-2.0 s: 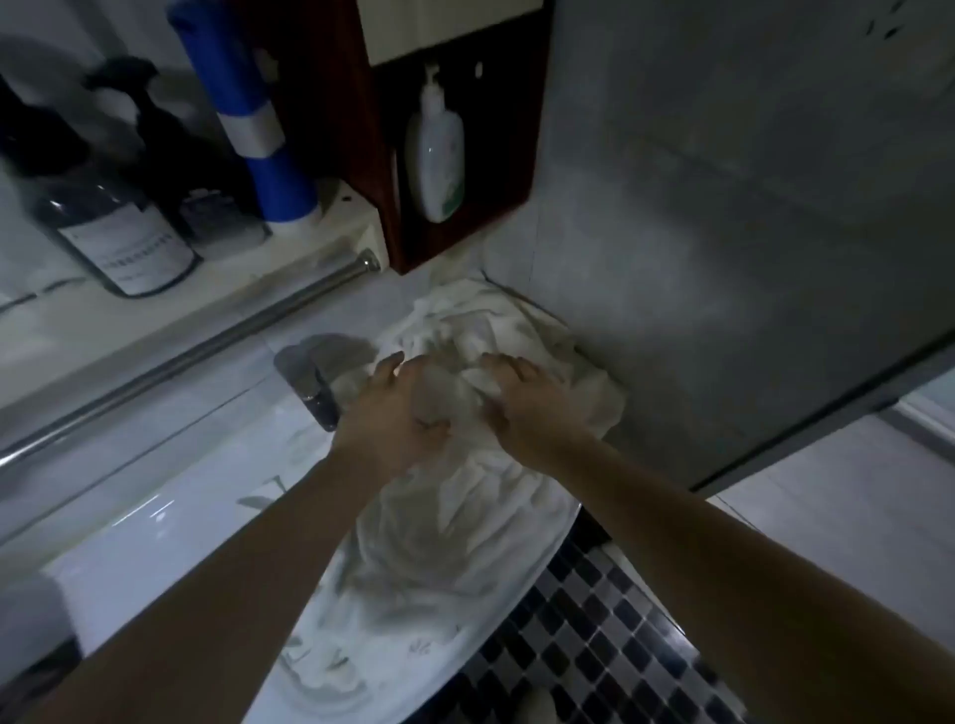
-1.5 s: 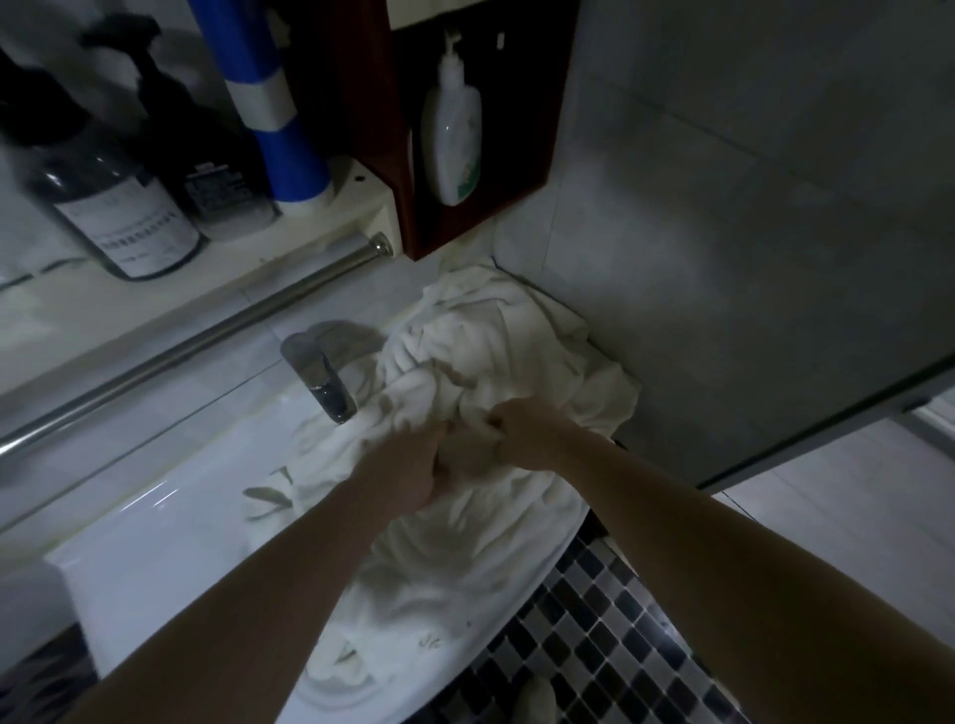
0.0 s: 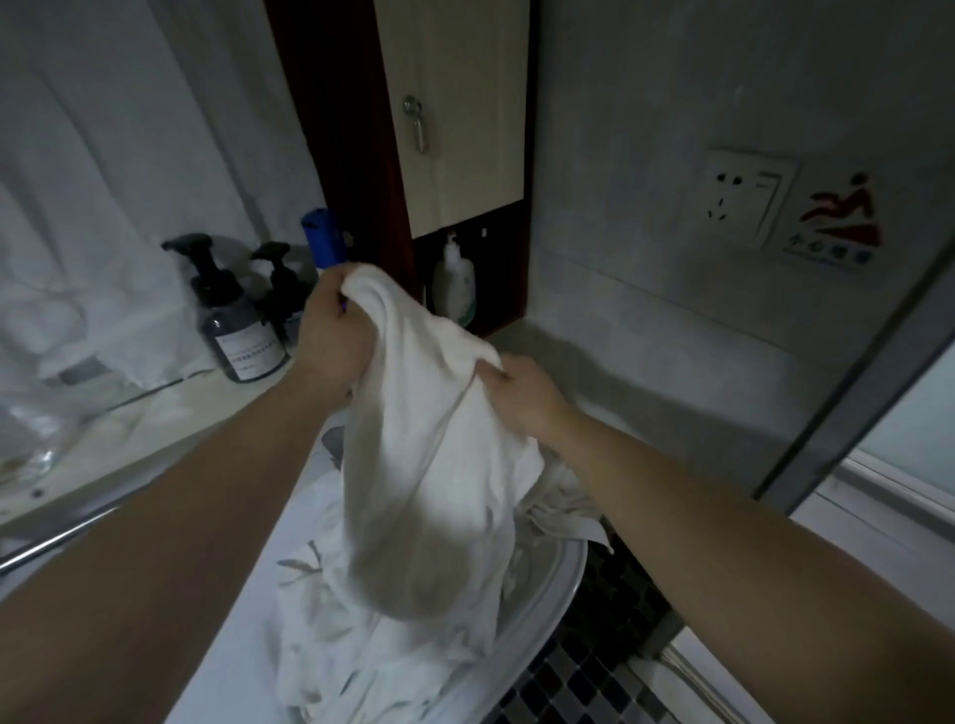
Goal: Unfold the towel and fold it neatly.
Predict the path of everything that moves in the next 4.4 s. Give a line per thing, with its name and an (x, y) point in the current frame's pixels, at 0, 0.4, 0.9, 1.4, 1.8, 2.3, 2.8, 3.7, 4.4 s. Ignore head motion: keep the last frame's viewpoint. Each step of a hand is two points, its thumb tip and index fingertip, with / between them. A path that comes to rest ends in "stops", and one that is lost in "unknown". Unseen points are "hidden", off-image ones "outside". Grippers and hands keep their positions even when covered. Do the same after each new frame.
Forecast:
white towel with embroidered logo: (428, 470) (449, 513) (424, 496) (417, 470) (415, 480) (406, 480) (408, 483) (407, 500) (413, 480)
left hand: (367, 290)/(377, 279) (460, 424)/(456, 379) (378, 353)/(387, 314) (412, 356)/(390, 331) (353, 332)/(361, 304) (356, 294)/(362, 294) (335, 333)/(325, 294) (408, 360)/(405, 307) (292, 334)/(296, 325)
right hand: (478, 356)/(476, 379) (451, 359)/(438, 345) (427, 413)/(417, 377) (425, 280)/(415, 284) (433, 324)/(435, 309) (393, 354)/(401, 359) (395, 304)/(379, 291) (401, 352)/(394, 335) (518, 369)/(510, 371)

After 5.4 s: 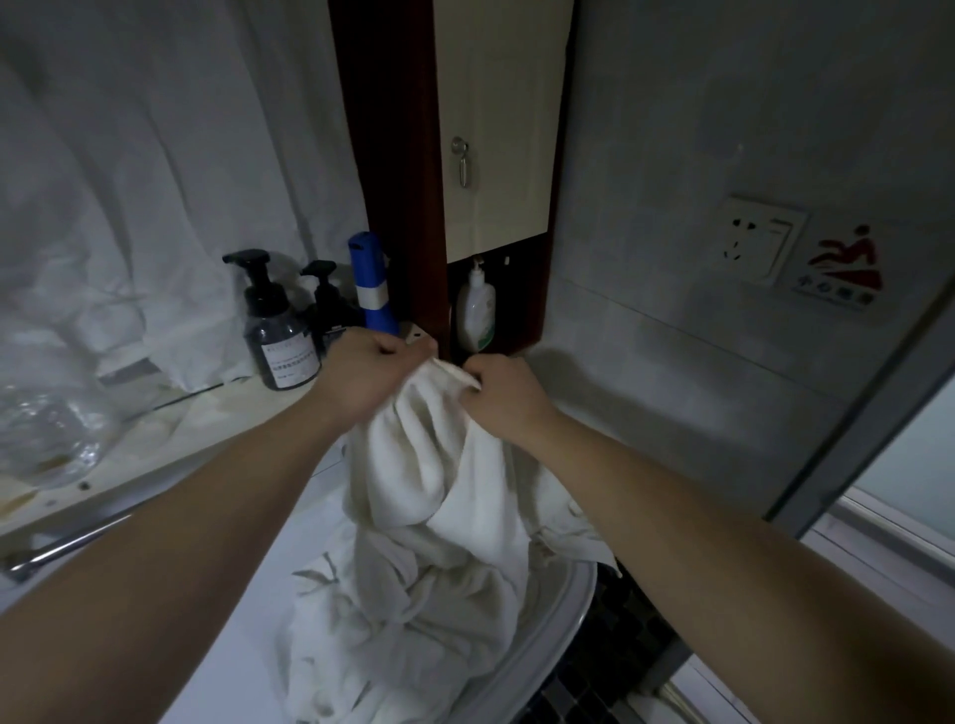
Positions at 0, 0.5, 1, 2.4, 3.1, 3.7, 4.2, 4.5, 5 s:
white towel with embroidered logo: (440, 508) (449, 495) (447, 520) (449, 519) (455, 503) (475, 485) (463, 499) (470, 494) (436, 509)
left hand: (431, 336)/(398, 382) (363, 342)/(356, 369) (450, 402)/(448, 363) (445, 393)/(465, 361) (409, 353)/(404, 366) (368, 403)/(368, 403) (464, 339)/(460, 354) (383, 399)/(397, 390) (447, 335)/(443, 364)
right hand: (472, 391)/(470, 396) (549, 402)/(538, 386) (467, 378)/(461, 379) (452, 409)/(464, 415) (490, 383)/(492, 385) (520, 338)/(531, 365) (462, 363)/(469, 381) (488, 347)/(505, 369) (449, 381)/(448, 383)

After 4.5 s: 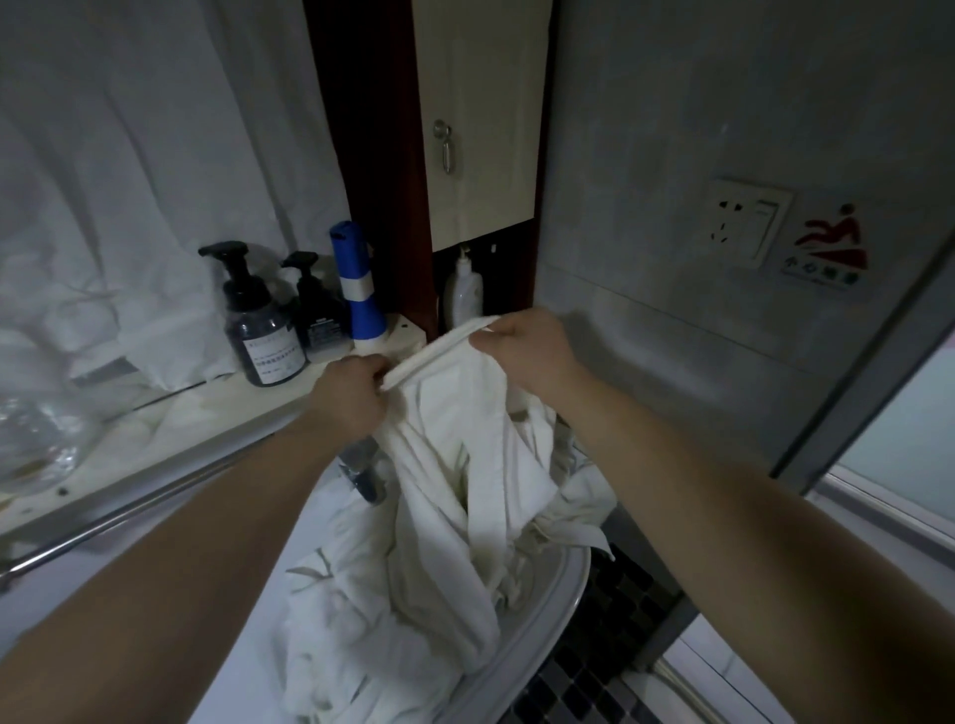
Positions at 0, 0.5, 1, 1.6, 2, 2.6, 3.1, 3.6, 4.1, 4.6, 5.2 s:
white towel with embroidered logo: (463, 485) (429, 501) (461, 479) (457, 508) (457, 510) (454, 514) (472, 468) (469, 428) (452, 435) (462, 449) (470, 455)
left hand: (372, 392)/(386, 383) (435, 325)/(432, 355) (406, 400)/(383, 422) (435, 380)/(460, 347) (482, 356)/(478, 356) (501, 360)/(495, 356) (507, 290)/(522, 305) (449, 299)/(453, 316) (364, 339)/(368, 361) (380, 352)/(370, 379) (376, 356)/(347, 387)
right hand: (477, 337)/(495, 358) (438, 372)/(437, 374) (503, 324)/(506, 337) (490, 340)/(497, 353) (485, 362)/(483, 362) (500, 367)/(491, 360) (534, 283)/(519, 277) (586, 221)/(574, 209) (597, 262)/(583, 252) (635, 281)/(621, 271) (671, 296)/(657, 279)

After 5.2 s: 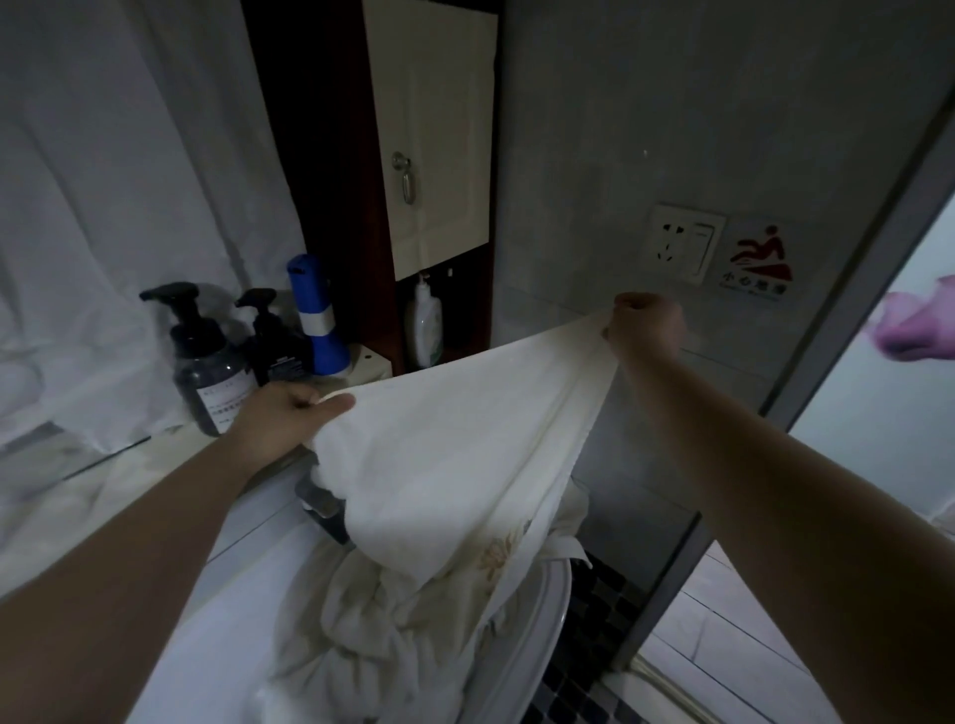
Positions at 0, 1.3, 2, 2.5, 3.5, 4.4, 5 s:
white towel with embroidered logo: (455, 485) (467, 485) (476, 481) (472, 482) (478, 510) (483, 486) (493, 501)
left hand: (349, 393)/(319, 428) (440, 405)/(423, 415) (368, 387)/(346, 412) (373, 331)/(372, 325) (452, 361)/(452, 344) (438, 414)/(449, 414) (445, 426)/(449, 410)
right hand: (629, 313)/(615, 297) (491, 356)/(486, 342) (549, 340)/(541, 331) (540, 332)/(542, 328) (466, 347)/(500, 369) (533, 303)/(523, 287) (563, 338)/(550, 328)

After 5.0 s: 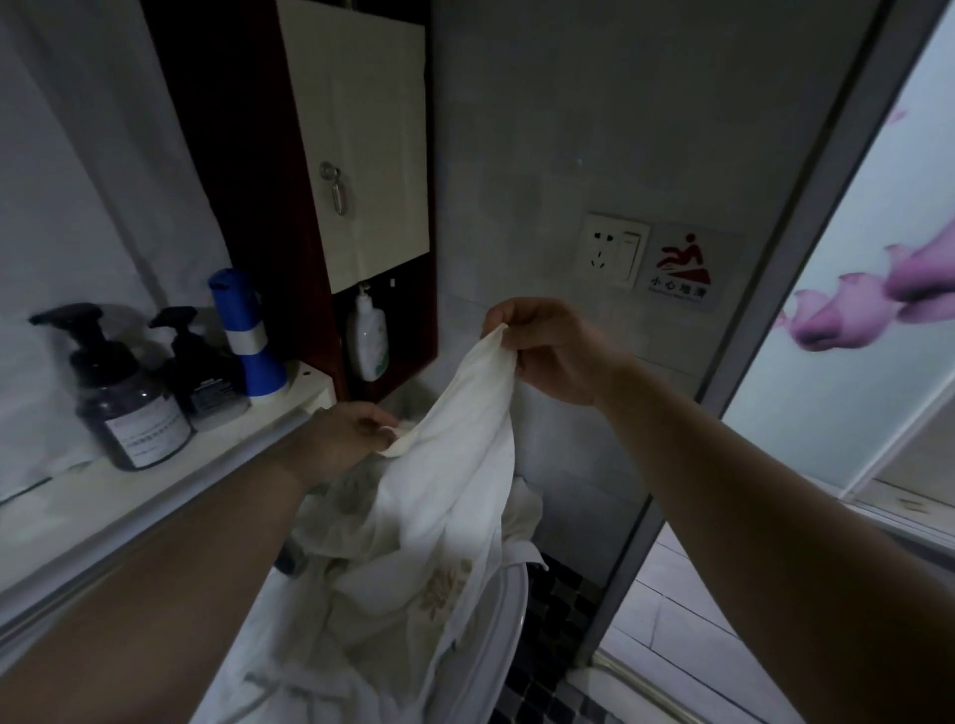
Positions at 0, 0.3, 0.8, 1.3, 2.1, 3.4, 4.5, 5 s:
white towel with embroidered logo: (440, 515) (443, 517) (446, 488) (440, 487) (429, 484) (397, 296) (330, 356) (179, 403)
left hand: (391, 440)/(394, 424) (382, 435)/(384, 427) (342, 402)/(339, 388) (326, 422)/(331, 401) (319, 405)/(310, 403) outside outside unknown
right hand: (500, 347)/(486, 338) (519, 348)/(510, 338) (548, 329)/(539, 319) (517, 321)/(508, 310) (555, 313)/(543, 303) outside outside outside

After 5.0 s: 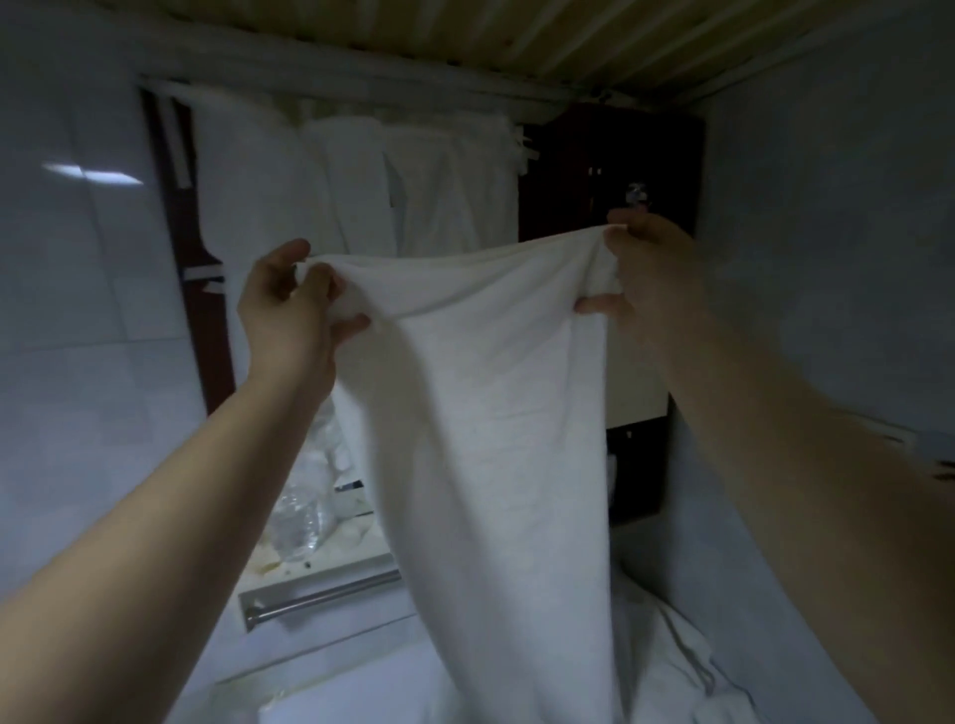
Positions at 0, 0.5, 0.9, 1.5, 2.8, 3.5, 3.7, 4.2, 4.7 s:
white towel with embroidered logo: (495, 478) (328, 489) (306, 504) (293, 482) outside outside outside outside outside
left hand: (321, 274)/(308, 244) (139, 228)/(115, 192) (135, 288)/(120, 260) (112, 295)/(95, 272) (66, 702)/(17, 711) outside outside outside outside
right hand: (610, 229)/(603, 215) (488, 200)/(481, 181) (417, 256)/(410, 245) (403, 276)/(397, 263) (440, 572)/(431, 559) (449, 687)/(439, 669) (454, 699)/(443, 680) (448, 678)/(441, 664) (445, 677)/(437, 664)

